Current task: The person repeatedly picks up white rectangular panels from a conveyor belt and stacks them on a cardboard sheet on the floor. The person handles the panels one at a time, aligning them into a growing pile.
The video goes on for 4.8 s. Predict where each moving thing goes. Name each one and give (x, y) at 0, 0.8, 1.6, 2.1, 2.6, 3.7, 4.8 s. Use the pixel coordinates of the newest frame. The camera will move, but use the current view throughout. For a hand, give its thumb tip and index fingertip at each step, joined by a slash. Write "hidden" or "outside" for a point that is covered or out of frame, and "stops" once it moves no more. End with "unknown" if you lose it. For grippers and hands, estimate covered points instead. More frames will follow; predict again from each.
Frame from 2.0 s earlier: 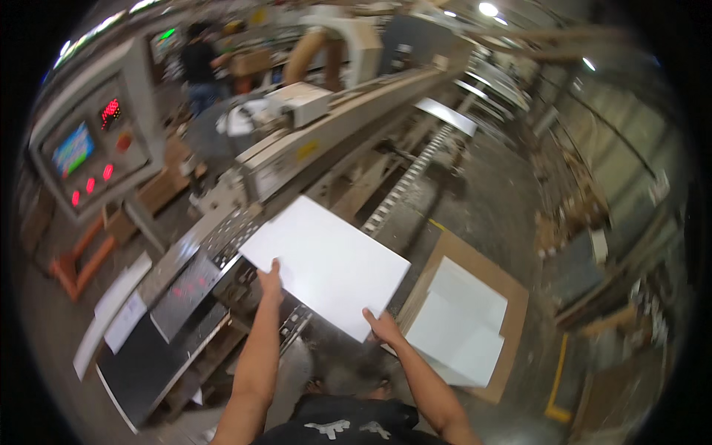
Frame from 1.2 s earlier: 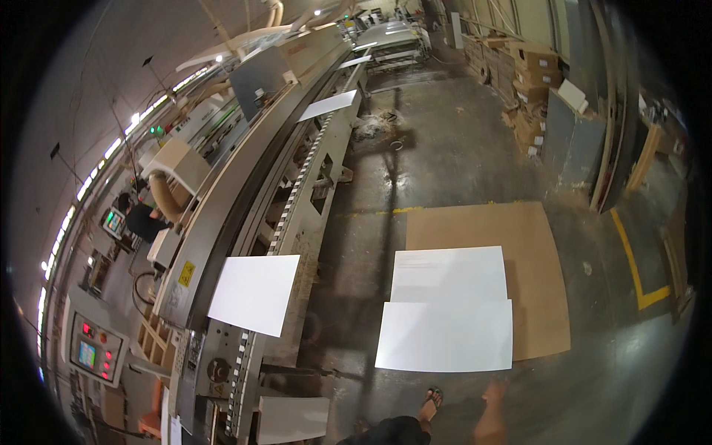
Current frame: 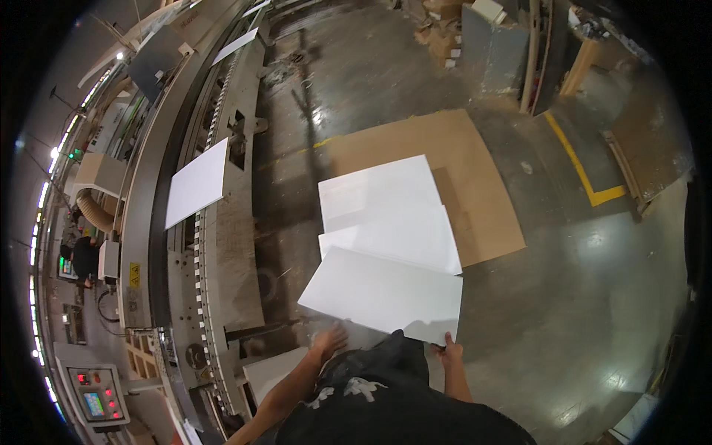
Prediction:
white rectangular panel: (384, 295) (291, 320) (246, 374) (235, 374) (238, 344) (230, 91) (230, 91)
white rectangular panel: hidden hidden (390, 259) (390, 259) (390, 259) (390, 259) (380, 279)
left hand: (336, 326)/(335, 325) (284, 365)/(283, 363) (228, 408)/(231, 403) (212, 396)/(214, 399) (205, 370)/(206, 374) outside (283, 370)/(282, 359)
right hand: (451, 329)/(443, 335) (377, 301)/(381, 308) (291, 398)/(300, 389) (276, 404)/(284, 400) (263, 371)/(278, 368) (443, 351)/(445, 355) (439, 290)/(445, 300)

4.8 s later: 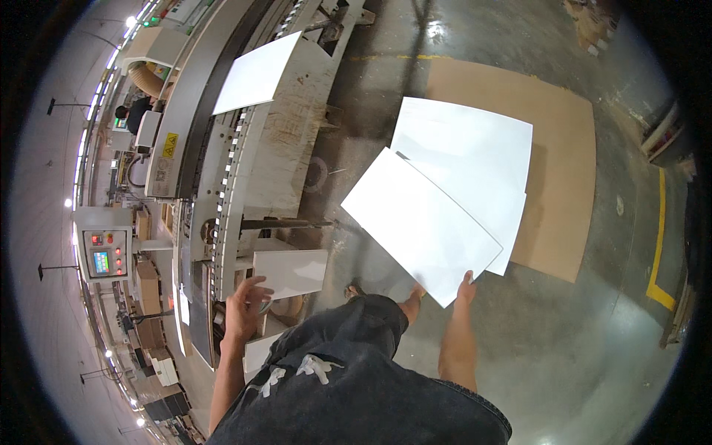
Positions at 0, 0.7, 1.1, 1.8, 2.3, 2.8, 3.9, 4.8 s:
white rectangular panel: (421, 226) (403, 232) (312, 249) (236, 266) (229, 257) (250, 213) (237, 71) (237, 71)
white rectangular panel: hidden hidden hidden (441, 210) (441, 210) (441, 210) (441, 210) (422, 242)
left hand: (261, 294)/(265, 282) (280, 286)/(284, 277) (249, 276)/(256, 273) (217, 292)/(226, 295) (217, 285)/(223, 288) (220, 252)/(225, 254) (269, 296)/(266, 285) (324, 266)/(325, 267)
right hand: (471, 270)/(472, 282) (493, 301)/(484, 290) (437, 287)/(431, 275) (267, 291)/(276, 285) (253, 289)/(263, 291) (266, 242)/(278, 249) (482, 277)/(492, 283) (455, 315)/(442, 309)

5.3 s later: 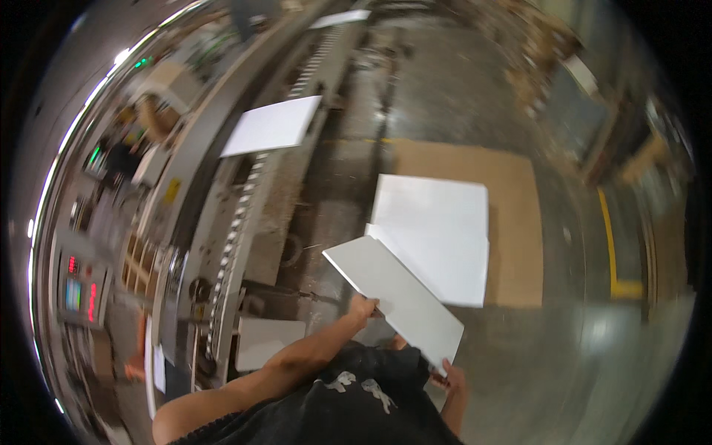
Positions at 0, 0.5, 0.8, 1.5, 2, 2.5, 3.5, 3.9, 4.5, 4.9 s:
white rectangular panel: (396, 300) (288, 301) (265, 316) (224, 316) (234, 296) (244, 263) (268, 122) stops
white rectangular panel: hidden hidden hidden (413, 269) (413, 269) (413, 269) (416, 275) (416, 270) (403, 282) (372, 286)
left hand: (377, 302)/(374, 297) (253, 344)/(257, 341) (213, 367)/(218, 364) (205, 344)/(209, 343) (206, 329)/(208, 329) (210, 293)/(214, 293) (285, 363)/(280, 358) (297, 357)/(293, 354) (385, 288)/(383, 289) (358, 311)/(356, 306)
right hand: (444, 358)/(438, 364) (391, 301)/(391, 306) (353, 298)/(358, 301) (257, 357)/(265, 357) (257, 337)/(263, 336) (274, 299)/(283, 302) (465, 304)/(477, 308) (456, 318)/(457, 325) (424, 343)/(418, 346) (429, 334)/(421, 338)

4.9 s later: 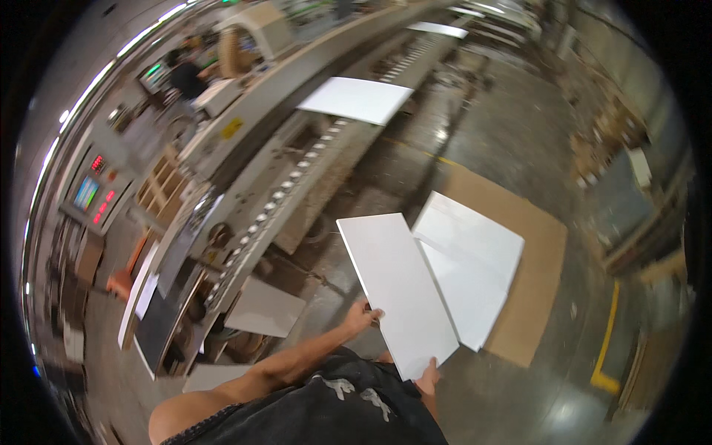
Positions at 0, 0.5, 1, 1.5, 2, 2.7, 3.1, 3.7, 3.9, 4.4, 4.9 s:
white rectangular panel: (397, 291) (294, 284) (247, 287) (231, 277) (258, 255) (277, 206) (339, 127) stops
white rectangular panel: hidden hidden (439, 289) (439, 289) (439, 289) (439, 289) (439, 289) (439, 291) (440, 287) (422, 286) (323, 288)
left hand: (378, 311)/(377, 305) (212, 309)/(221, 307) (207, 309)/(215, 310) (207, 302)/(211, 302) (214, 275)/(218, 275) (233, 227)/(238, 230) (278, 292)/(274, 282) (258, 375)/(253, 374) (285, 362)/(282, 362) (369, 297)/(374, 299) (284, 316)/(286, 315)
right hand: (433, 356)/(422, 357) (393, 309)/(393, 314) (295, 324)/(307, 319) (255, 332)/(263, 333) (290, 298)/(298, 293) (337, 315)/(353, 315) (424, 343)/(414, 344) (446, 327)/(437, 329) (444, 321)/(439, 321) (437, 344)/(428, 344) (428, 333)/(412, 331)

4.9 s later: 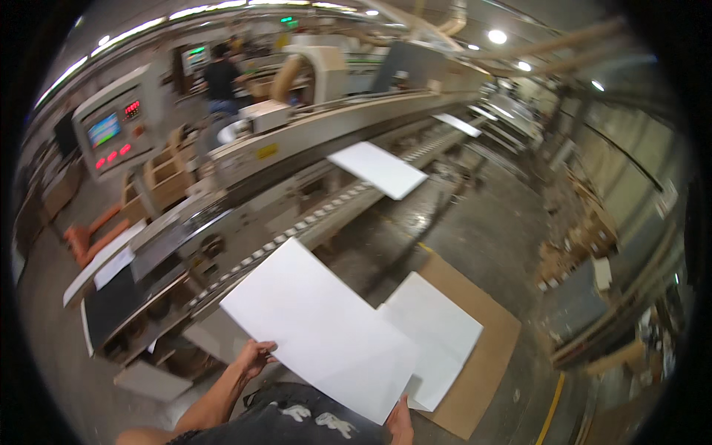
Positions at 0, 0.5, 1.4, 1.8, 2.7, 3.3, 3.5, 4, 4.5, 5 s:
white rectangular panel: (320, 328) (234, 319) (194, 308) (185, 295) (205, 305) (202, 286) (200, 283) (222, 268) (265, 255) (290, 220)
left hand: (271, 344)/(274, 343) (190, 329)/(197, 327) (163, 281)/(169, 286) (148, 273)/(154, 281) (158, 279)/(162, 283) (176, 280)/(174, 284) (175, 273)/(172, 276) (196, 257)/(189, 259) (219, 233)/(210, 237) (260, 278)/(264, 246)
right hand: (404, 391)/(387, 388) (316, 359)/(313, 363) (178, 366)/(182, 322) (289, 378)/(290, 349) (134, 378)/(125, 356) (245, 339)/(259, 347) (237, 337)/(246, 340) (273, 323)/(285, 324) (298, 292)/(312, 298) (297, 268)/(318, 259)

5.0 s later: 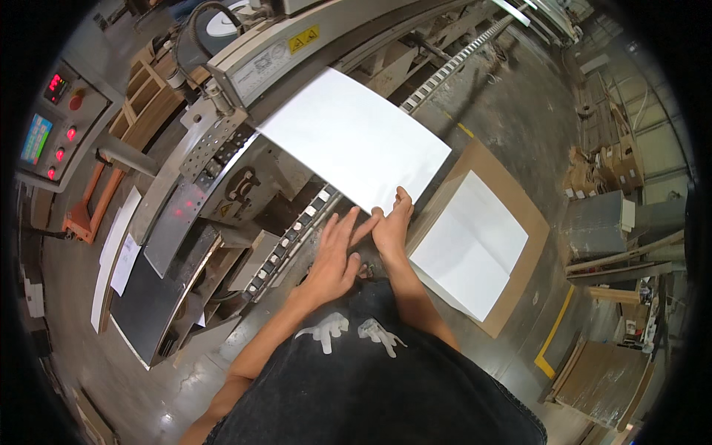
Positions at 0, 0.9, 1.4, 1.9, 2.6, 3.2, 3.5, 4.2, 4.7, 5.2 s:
white rectangular panel: (356, 139) (465, 45) stops
left hand: (354, 255)/(354, 211) (328, 260)/(335, 218) (274, 219)/(272, 179) (315, 203)/(326, 185) (317, 210)/(321, 197) (334, 252)/(338, 220) (344, 277)/(338, 271) (402, 259)/(402, 260) (502, 296)/(496, 290) (551, 299)/(548, 287)
right hand: (378, 207)/(402, 190) (380, 212)/(397, 193) (382, 216)/(396, 196) (404, 280)/(419, 265) (406, 296)/(422, 281) (410, 332)/(407, 343) (387, 363)/(384, 370) (461, 349)/(456, 349) (513, 324)/(508, 323) (519, 307)/(516, 302)

